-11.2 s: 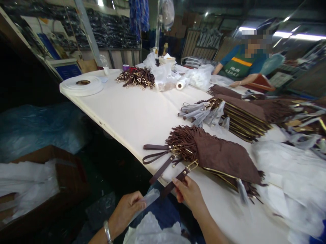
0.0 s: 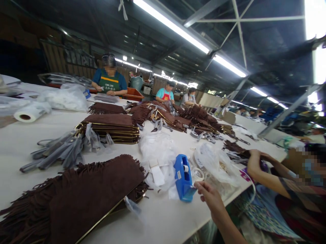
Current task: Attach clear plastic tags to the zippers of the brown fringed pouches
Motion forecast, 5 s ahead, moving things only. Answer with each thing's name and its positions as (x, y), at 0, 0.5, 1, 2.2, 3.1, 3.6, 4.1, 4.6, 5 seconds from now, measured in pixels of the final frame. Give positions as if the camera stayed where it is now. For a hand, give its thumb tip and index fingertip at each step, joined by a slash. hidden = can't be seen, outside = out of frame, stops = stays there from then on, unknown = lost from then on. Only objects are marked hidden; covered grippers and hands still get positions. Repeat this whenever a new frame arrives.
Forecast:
brown fringed pouch: hidden hidden (79, 206) (72, 208) (77, 205) (83, 202) (88, 200) (84, 202) (83, 203)
piece of clear tape: (193, 186) (190, 190) hidden outside outside hidden hidden hidden hidden
right hand: (196, 183)/(195, 188) (193, 193)/(196, 202) unknown

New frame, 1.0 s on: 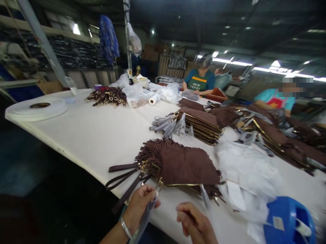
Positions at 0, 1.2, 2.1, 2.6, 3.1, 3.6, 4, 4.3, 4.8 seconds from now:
long clear plastic sleeve: (144, 220) (148, 210) (146, 219) (147, 214) (150, 210) (151, 210) (151, 206) (147, 213) (150, 225)

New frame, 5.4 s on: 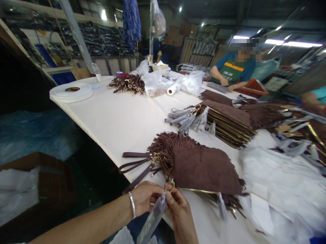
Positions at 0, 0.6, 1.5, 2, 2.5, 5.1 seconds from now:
brown fringed pouch: (198, 167) (197, 167) (193, 165) (212, 142) (232, 117) (227, 109)
long clear plastic sleeve: (153, 220) (155, 223) (164, 195) (169, 170) (173, 148) (187, 120)
left hand: (165, 193)/(167, 195) (168, 192)/(165, 192) (173, 195)/(170, 203) unknown

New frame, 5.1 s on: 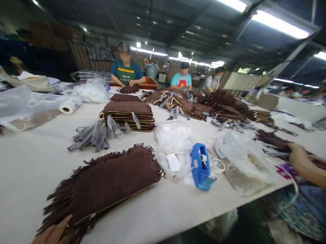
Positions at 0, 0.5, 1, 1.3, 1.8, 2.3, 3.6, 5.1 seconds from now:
small clear plastic sleeve: (188, 180) (188, 180) (191, 186) (198, 191) (193, 206) (147, 240) outside outside

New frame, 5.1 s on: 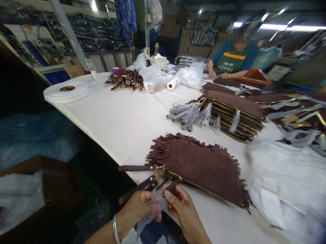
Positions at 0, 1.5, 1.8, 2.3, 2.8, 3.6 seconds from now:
small clear plastic sleeve: (154, 209) (177, 200) (178, 199) (182, 202) (183, 199) (181, 195)
left hand: (162, 206)/(160, 211) (175, 183)/(180, 189) (180, 181)/(178, 187) (185, 181)/(182, 185) (186, 180)/(182, 184) (184, 180)/(182, 182)
right hand: (168, 192)/(165, 189) (187, 186)/(184, 197) (188, 186)/(185, 194) (190, 188)/(186, 189) (190, 185)/(186, 188) (186, 182)/(185, 183)

